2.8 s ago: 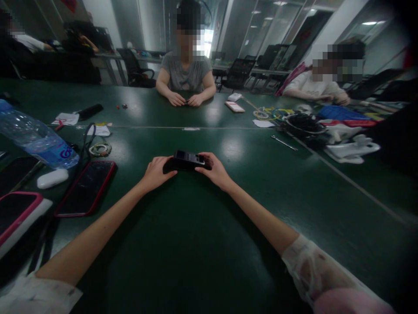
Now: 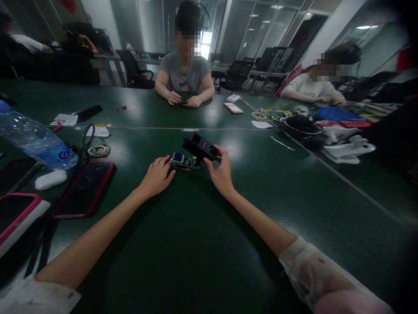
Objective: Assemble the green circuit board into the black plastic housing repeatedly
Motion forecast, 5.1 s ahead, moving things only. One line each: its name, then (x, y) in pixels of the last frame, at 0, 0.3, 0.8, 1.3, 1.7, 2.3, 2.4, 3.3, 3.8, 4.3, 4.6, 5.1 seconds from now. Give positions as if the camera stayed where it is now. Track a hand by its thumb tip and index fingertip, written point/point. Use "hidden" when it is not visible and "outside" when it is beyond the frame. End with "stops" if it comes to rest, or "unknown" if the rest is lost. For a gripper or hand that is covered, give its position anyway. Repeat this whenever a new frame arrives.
black plastic housing: (202, 148) (189, 157) (188, 163) (188, 162) (189, 163) (189, 162) (190, 161) (210, 153) stops
right hand: (207, 159)/(214, 145) (198, 166)/(201, 150) (194, 169)/(197, 152) (192, 172)/(198, 154) (194, 172)/(197, 157) (195, 170)/(199, 156) (196, 169)/(200, 156) (210, 160)/(220, 152) (210, 159)/(226, 148) (210, 160)/(220, 151) stops

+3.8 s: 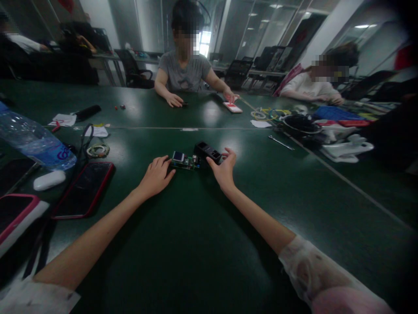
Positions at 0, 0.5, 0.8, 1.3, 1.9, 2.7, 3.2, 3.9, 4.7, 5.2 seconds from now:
black plastic housing: (209, 154) (209, 154) (209, 154) (209, 152) (189, 155) (187, 158) (187, 162) stops
right hand: (210, 158)/(225, 148) (209, 160)/(219, 150) (210, 160)/(217, 152) (210, 159)/(217, 150) (198, 165)/(202, 147) (195, 167)/(197, 151) (203, 158)/(204, 150) (195, 164)/(197, 156) (193, 171)/(197, 157) (194, 171)/(195, 157)

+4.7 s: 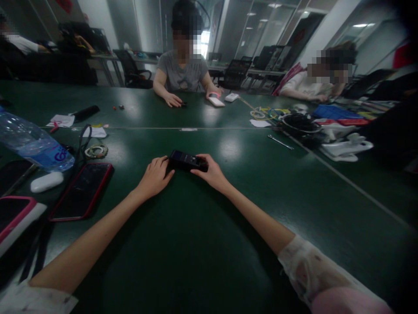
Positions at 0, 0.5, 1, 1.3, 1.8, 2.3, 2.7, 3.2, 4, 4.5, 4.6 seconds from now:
black plastic housing: (187, 162) (186, 163) (184, 163) (184, 163) (188, 160) (202, 147) (207, 151) (206, 154) (206, 154) (190, 153) (187, 157)
right hand: (192, 171)/(196, 157) (193, 171)/(194, 157) (193, 172)/(193, 155) (193, 172)/(194, 156) (193, 169)/(197, 155) (205, 158)/(214, 148) (207, 159)/(216, 151) (207, 158)/(218, 149) (207, 160)/(215, 151) (197, 164)/(202, 148) (196, 166)/(199, 149)

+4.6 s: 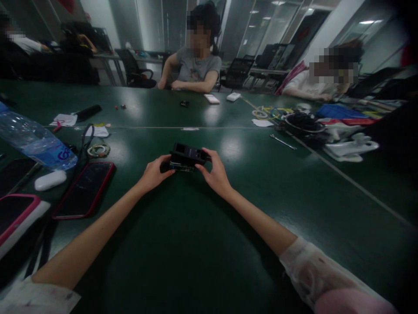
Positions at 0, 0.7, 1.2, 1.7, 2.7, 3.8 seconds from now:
black plastic housing: (189, 156) (186, 162) (186, 163) (186, 163) (187, 157) (205, 154)
right hand: (198, 165)/(201, 148) (193, 171)/(196, 153) (193, 173)/(195, 157) (194, 172)/(195, 156) (195, 168)/(198, 154) (207, 162)/(216, 150)

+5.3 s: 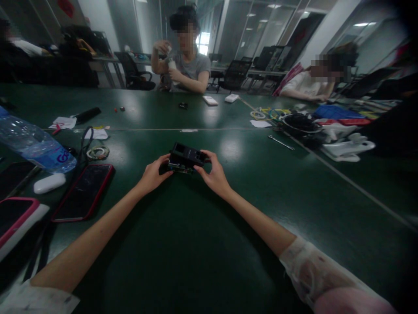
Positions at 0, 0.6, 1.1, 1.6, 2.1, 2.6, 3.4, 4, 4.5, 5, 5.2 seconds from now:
black plastic housing: (187, 156) (186, 162) (185, 165) (185, 165) (185, 165) (185, 165) (185, 164) (188, 156) (207, 151) (207, 155) (207, 155)
right hand: (196, 166)/(200, 151) (193, 171)/(194, 156) (202, 158)/(201, 153) (199, 161)/(197, 156) (191, 171)/(194, 158) (192, 176)/(193, 160) (192, 174)/(194, 158) (195, 166)/(199, 153) (208, 158)/(217, 150) (210, 159)/(222, 150) (210, 158)/(222, 150)

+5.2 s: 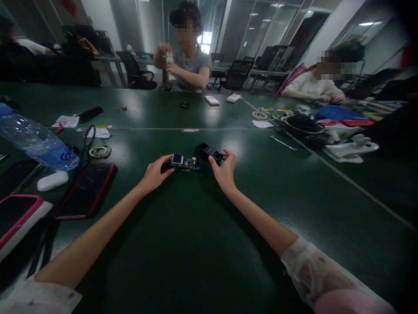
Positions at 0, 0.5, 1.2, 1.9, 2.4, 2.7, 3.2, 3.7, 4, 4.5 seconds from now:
black plastic housing: (209, 154) (209, 155) (210, 155) (211, 151) (192, 153) (189, 157) (188, 161) stops
right hand: (212, 158)/(224, 150) (211, 158)/(223, 150) (210, 162)/(220, 151) (212, 158)/(220, 151) (199, 165)/(205, 149) (198, 167)/(201, 152) (195, 170)/(197, 153) (194, 171)/(196, 154) (196, 166)/(200, 153) (194, 173)/(196, 157)

